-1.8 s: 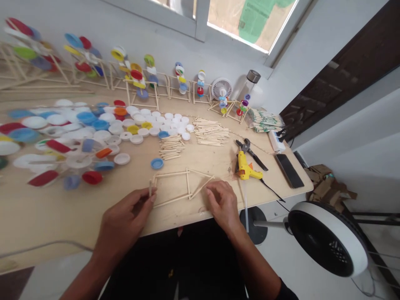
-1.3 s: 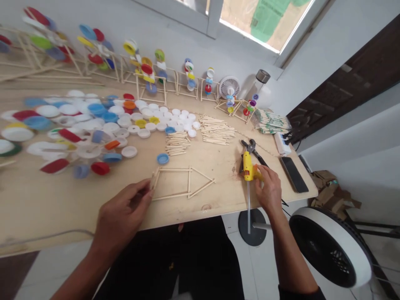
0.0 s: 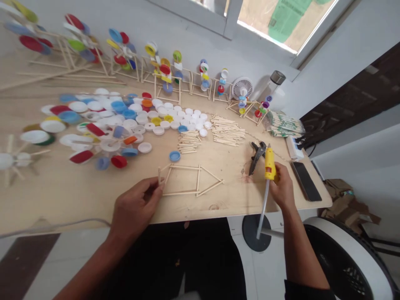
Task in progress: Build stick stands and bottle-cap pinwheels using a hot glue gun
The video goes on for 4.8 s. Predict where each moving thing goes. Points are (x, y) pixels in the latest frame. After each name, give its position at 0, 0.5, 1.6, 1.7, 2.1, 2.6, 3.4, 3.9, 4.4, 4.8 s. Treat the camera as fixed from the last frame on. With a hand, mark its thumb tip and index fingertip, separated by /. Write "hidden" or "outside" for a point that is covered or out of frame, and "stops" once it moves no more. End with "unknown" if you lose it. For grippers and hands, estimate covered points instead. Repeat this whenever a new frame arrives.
yellow hot glue gun: (270, 164) (222, 175) (186, 179) (185, 178) (183, 178) (184, 178) (188, 171) (194, 176) (194, 189) (194, 193)
left hand: (161, 186)/(162, 183) (161, 185)/(160, 179) (162, 177)/(160, 169) (162, 176)/(160, 169) (162, 176)/(160, 169) (161, 178)/(159, 170) (161, 177)/(160, 169) (161, 177)/(159, 169) (159, 178)/(154, 177) (160, 178)/(157, 178)
right hand: (267, 175)/(270, 165) (215, 184)/(215, 185) (184, 182)/(189, 187) (184, 182)/(189, 187) (184, 182)/(187, 186) (183, 181)/(188, 187) (184, 178)/(186, 180) (189, 182)/(197, 191) (190, 195)/(201, 204) (190, 200)/(201, 209)

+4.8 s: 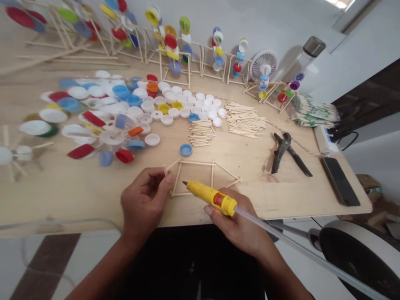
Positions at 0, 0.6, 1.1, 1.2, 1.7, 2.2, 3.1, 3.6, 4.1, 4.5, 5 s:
yellow hot glue gun: (212, 197) (205, 206) (209, 175) (206, 172) (203, 165) (200, 168) (248, 183) (261, 182) (255, 186) (254, 186) (239, 184)
left hand: (172, 177)/(168, 176) (172, 177)/(168, 181) (172, 178)/(169, 181) (171, 177)/(169, 181) (171, 178)/(168, 183) (170, 177)/(168, 186) (172, 179)/(170, 177) (173, 183)/(169, 183) (163, 182)/(156, 180) (163, 184)/(155, 174) (163, 185)/(156, 173)
right hand: (208, 205)/(220, 217) (202, 214)/(210, 223) (204, 183)/(210, 188) (201, 179)/(207, 182) (198, 175)/(205, 179) (197, 178)/(204, 178) (234, 192)/(234, 197) (248, 189)/(245, 195) (243, 195)/(241, 200) (243, 194)/(238, 198) (230, 194)/(230, 196)

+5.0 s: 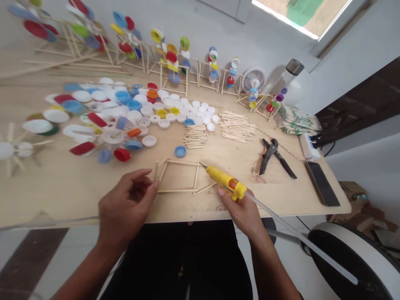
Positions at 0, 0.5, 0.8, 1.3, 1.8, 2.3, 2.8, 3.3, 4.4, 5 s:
yellow hot glue gun: (227, 182) (222, 178) (224, 195) (222, 207) (219, 207) (219, 208) (219, 207) (219, 209) (219, 209) (240, 184)
left hand: (157, 182)/(150, 171) (156, 187)/(149, 179) (180, 202)/(188, 198) (184, 194)/(191, 190) stops
right hand: (219, 190)/(219, 194) (215, 186)/(221, 193) (216, 206)/(223, 211) (217, 216)/(228, 225) (215, 213)/(225, 223) (215, 214)/(225, 224) (214, 213)/(225, 224) (214, 216)/(223, 224) (215, 216)/(223, 225) (228, 191)/(231, 198)

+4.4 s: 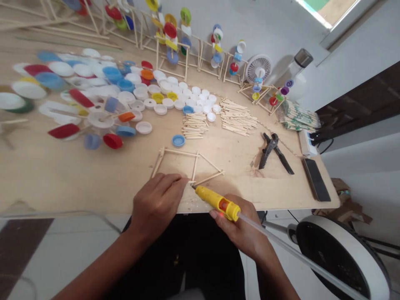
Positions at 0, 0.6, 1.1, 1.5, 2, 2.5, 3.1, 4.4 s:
yellow hot glue gun: (218, 203) (242, 178) (224, 163) (220, 160) stops
right hand: (214, 209)/(222, 218) (230, 185)/(231, 192) (217, 169)/(221, 177) (214, 167)/(220, 173) stops

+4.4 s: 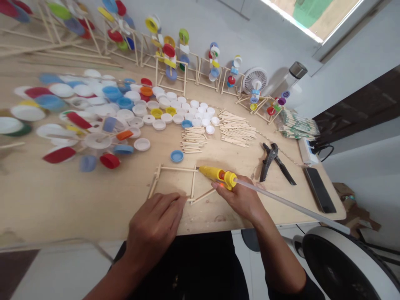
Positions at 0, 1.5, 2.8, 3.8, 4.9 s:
yellow hot glue gun: (219, 175) (288, 185) (280, 167) stops
right hand: (214, 183)/(219, 187) (263, 186)/(262, 172) (288, 180)/(288, 167) (226, 188)/(222, 188) (200, 191)/(203, 179)

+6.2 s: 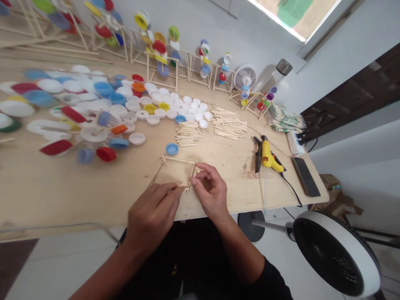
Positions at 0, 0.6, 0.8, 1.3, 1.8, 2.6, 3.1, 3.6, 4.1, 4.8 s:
yellow hot glue gun: (269, 157) (269, 157) (269, 157) (269, 157) (269, 157) (269, 157) (269, 157) (271, 157) (266, 154) (240, 188)
left hand: (176, 196)/(186, 191) (182, 189)/(186, 188) (181, 189)/(186, 186) (169, 182)/(176, 172) (171, 157)/(172, 149) (198, 164)/(197, 165) stops
right hand: (191, 179)/(195, 166) (192, 179)/(194, 166) (192, 179)/(194, 165) (194, 178)/(195, 166) (195, 176)/(194, 164) (195, 175)/(196, 160) (196, 176)/(197, 161) (279, 168)/(277, 158) (269, 166)/(267, 155) (235, 197)/(230, 199)

